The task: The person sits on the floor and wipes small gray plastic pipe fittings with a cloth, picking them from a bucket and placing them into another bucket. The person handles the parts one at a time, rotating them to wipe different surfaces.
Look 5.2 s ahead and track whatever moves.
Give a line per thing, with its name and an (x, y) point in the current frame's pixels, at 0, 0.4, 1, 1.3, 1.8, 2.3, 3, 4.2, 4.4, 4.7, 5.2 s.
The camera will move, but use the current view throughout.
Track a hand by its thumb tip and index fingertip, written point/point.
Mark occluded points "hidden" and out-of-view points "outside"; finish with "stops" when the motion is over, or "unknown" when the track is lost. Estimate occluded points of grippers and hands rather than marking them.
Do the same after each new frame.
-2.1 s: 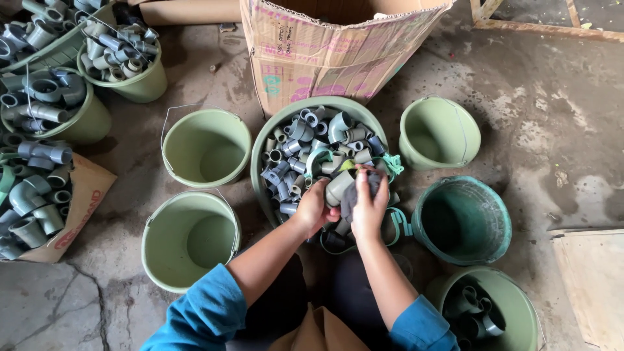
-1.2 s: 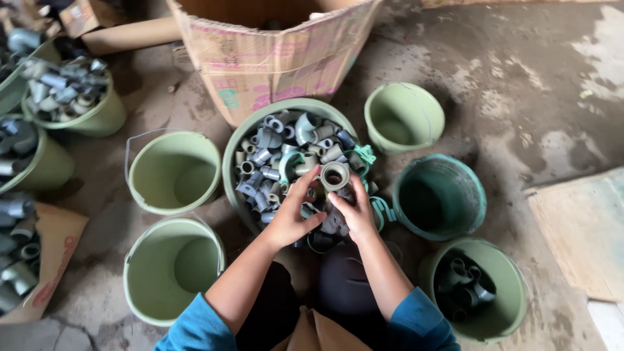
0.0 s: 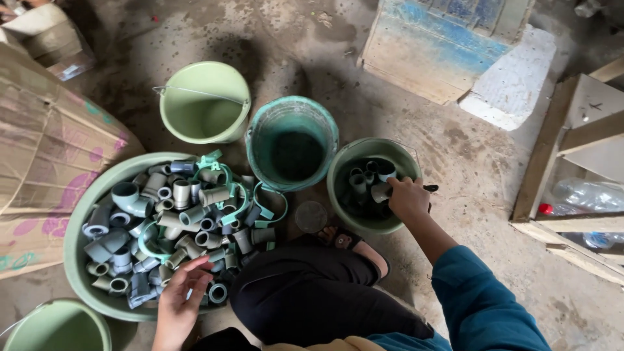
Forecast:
dark gray and lime green cloth: (409, 198) (386, 183) (156, 241) (171, 262) (165, 250) (149, 299) (159, 300) (148, 301) (136, 331) (134, 285) (144, 313)
wide gray pipe coupling: (381, 192) (368, 202) hidden hidden hidden hidden hidden hidden hidden hidden hidden
small gray pipe fitting: hidden hidden hidden hidden hidden (107, 304) (139, 315) (133, 302) (148, 308) (140, 301) (143, 308)
left hand: (206, 280)/(207, 259) (196, 283)/(196, 264) (162, 316)/(161, 300) (149, 310)/(150, 302) (138, 308)/(132, 299) (108, 313)/(89, 307) (154, 313)/(123, 315) (132, 299)/(164, 303) (149, 288)/(178, 284) (122, 298)/(147, 312) (129, 313)/(171, 303)
right hand: (397, 194)/(387, 180) (377, 187)/(374, 167) (160, 249)/(133, 237) (169, 276)/(155, 269) (165, 257)/(162, 253) (123, 303)/(116, 287) (163, 310)/(131, 301) (173, 305)/(112, 295) (125, 321)/(105, 335) (137, 310)/(101, 270) (119, 298)/(122, 297)

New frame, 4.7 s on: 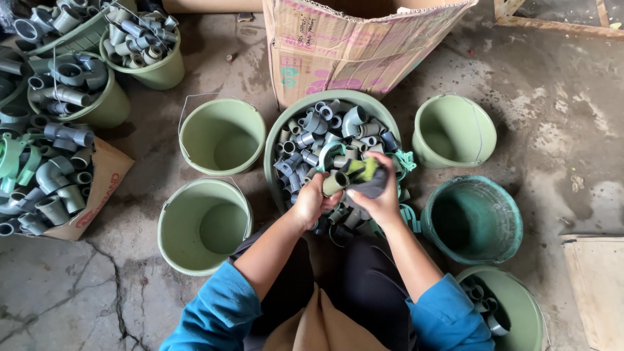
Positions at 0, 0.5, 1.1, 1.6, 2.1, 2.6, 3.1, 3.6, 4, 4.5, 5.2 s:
dark gray and lime green cloth: (369, 179) (359, 199) (365, 194) (367, 199) (366, 205) (368, 211) (376, 182) (352, 190) (377, 197) (369, 202) (374, 191)
small gray pipe fitting: (334, 183) (346, 192) (344, 195) (345, 198) (345, 207) (349, 198) (352, 178) (340, 192) (355, 196) (355, 187) (358, 186)
left hand: (329, 169)/(332, 193) (328, 182)/(340, 205) (329, 177)/(343, 195) (341, 180)/(346, 205) (338, 185)/(333, 214) (343, 184)/(339, 189) (353, 189)/(345, 165) (347, 202)/(347, 185) (356, 207)/(356, 188) (352, 197)/(354, 190) (354, 198)/(349, 189)
right hand: (348, 190)/(371, 152) (367, 178)/(362, 177) (355, 192)/(364, 165) (360, 204)/(361, 168) (357, 210)/(354, 184) (358, 198)/(359, 187) (373, 184)/(387, 157) (338, 219)/(349, 157) (351, 206)/(348, 175) (383, 170)/(358, 163) (361, 192)/(375, 169)

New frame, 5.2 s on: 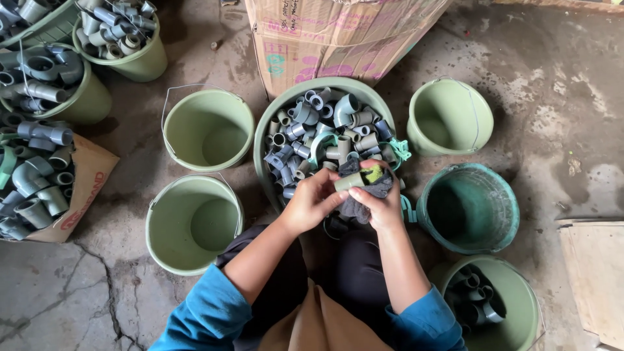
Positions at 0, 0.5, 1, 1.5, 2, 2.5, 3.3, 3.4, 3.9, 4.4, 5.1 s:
dark gray and lime green cloth: (367, 187) (355, 196) (370, 195) (364, 188) (366, 194) (366, 208) (365, 191) (363, 198) (351, 203) (360, 196) (340, 191)
small gray pipe fitting: (350, 181) (337, 189) (334, 171) (341, 193) (344, 194) (349, 192) (344, 186) (344, 184) (344, 180) (348, 180) (327, 173)
left hand: (346, 194)/(341, 184) (331, 173)/(332, 197) (318, 170)/(327, 174) (332, 179)/(333, 200) (338, 185)/(332, 192) (344, 191)/(339, 184) (335, 179)/(334, 183) (337, 180)/(331, 184) (337, 184)/(353, 180) (340, 189)/(342, 159) (322, 181)/(328, 164)
right hand: (353, 189)/(367, 164) (331, 195)/(343, 177) (388, 159)/(363, 172) (350, 201)/(354, 158) (355, 197)/(359, 170) (358, 193)/(356, 188) (353, 187)/(356, 169) (355, 183)/(357, 186) (352, 164)/(352, 166) (356, 179)/(356, 168) (326, 179)/(338, 155)

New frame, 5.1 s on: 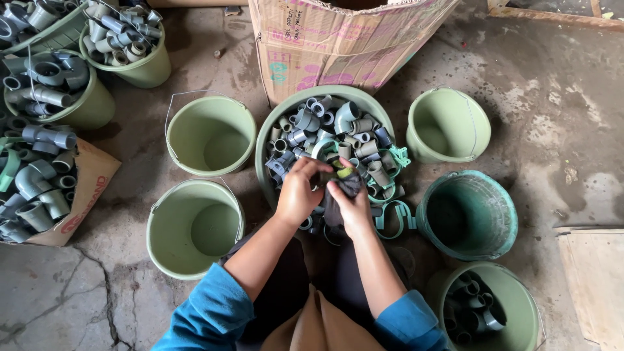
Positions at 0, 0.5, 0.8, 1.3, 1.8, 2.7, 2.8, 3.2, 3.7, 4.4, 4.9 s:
dark gray and lime green cloth: (342, 195) (348, 198) (346, 198) (332, 208) (347, 200) (480, 290) (474, 286) (463, 287) (465, 249) (329, 177) (336, 180)
small gray pipe fitting: (330, 177) (333, 186) (327, 190) (334, 176) (354, 177) (523, 323) (506, 325) (477, 319) hidden hidden hidden
left hand: (324, 185)/(331, 169) (336, 178)/(332, 176) (321, 164)/(330, 187) (336, 178)/(328, 169) (359, 207)/(352, 164) (481, 298)/(484, 269) (477, 297)/(476, 267) (472, 292)/(461, 264) (463, 263)/(455, 233) (318, 171)/(299, 156) (333, 180)/(304, 166)
right hand: (328, 182)/(340, 160) (347, 176)/(346, 175) (340, 181)/(343, 181) (329, 187)/(342, 162) (352, 181)/(359, 169) (521, 321)/(526, 323) (497, 321)/(511, 326) (474, 317)/(485, 321) (484, 277)/(477, 263) (350, 186)/(344, 170) (327, 188)/(336, 176)

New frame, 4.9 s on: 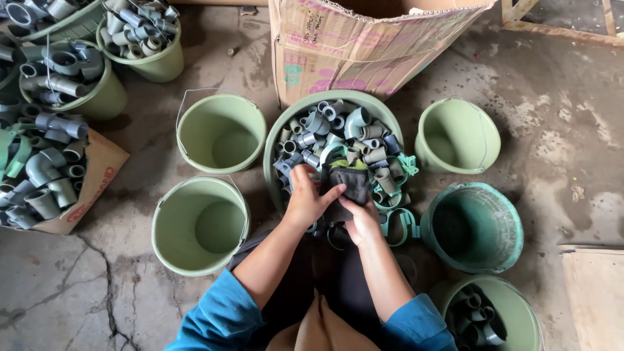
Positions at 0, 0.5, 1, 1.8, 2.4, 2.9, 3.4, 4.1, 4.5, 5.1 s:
dark gray and lime green cloth: (346, 187) (352, 193) (374, 181) (371, 185) (368, 195) (357, 210) (370, 197) (372, 190) (369, 207) (369, 193)
short gray pipe adapter: hidden hidden hidden (325, 171) (355, 201) (342, 211) (347, 202) (357, 200) (348, 207) (352, 194)
left hand: (343, 187)/(315, 171) (345, 186)/(339, 181) (319, 183)/(303, 166) (335, 181)/(330, 169) (352, 207)/(350, 194) (347, 204)/(346, 210) (361, 213)/(353, 194) (365, 212)/(349, 196) (350, 190)/(353, 213) (369, 213)/(365, 204)
right hand: (337, 195)/(346, 183) (366, 180)/(357, 176) (406, 168)/(376, 158) (402, 172)/(372, 163) (387, 180)/(365, 175) (345, 225)/(353, 195) (366, 187)/(379, 179) (361, 185)/(373, 176) (352, 212)/(381, 194) (366, 182)/(369, 184)

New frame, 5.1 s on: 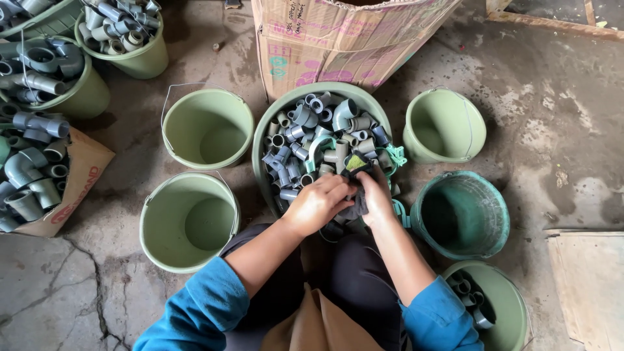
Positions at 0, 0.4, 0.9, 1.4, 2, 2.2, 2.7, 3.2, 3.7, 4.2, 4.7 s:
dark gray and lime green cloth: (358, 182) (360, 183) (353, 179) (364, 188) (361, 190) (357, 182) (345, 176) (336, 204) (345, 180) (356, 180) (344, 186)
short gray pipe adapter: (341, 183) (344, 174) (338, 183) (345, 189) hidden hidden hidden hidden (324, 195) (336, 175) (334, 183)
left hand: (358, 201)/(353, 192) (343, 184)/(331, 178) (339, 197)/(332, 177) (347, 198)/(336, 181) (356, 196)/(343, 184) (343, 172)/(335, 187) (327, 169)/(329, 199) (342, 177)/(332, 181) (328, 182)/(321, 202) (334, 173)/(331, 167) (328, 169)/(335, 173)
right hand: (355, 171)/(358, 173) (378, 172)/(354, 163) (338, 187)/(356, 165) (365, 174)/(366, 166) (356, 181)/(361, 172) (347, 181)/(362, 170) (338, 176)/(350, 166) (342, 179)/(338, 180) (338, 182)/(349, 171) (379, 171)/(358, 158) (340, 188)/(349, 168)

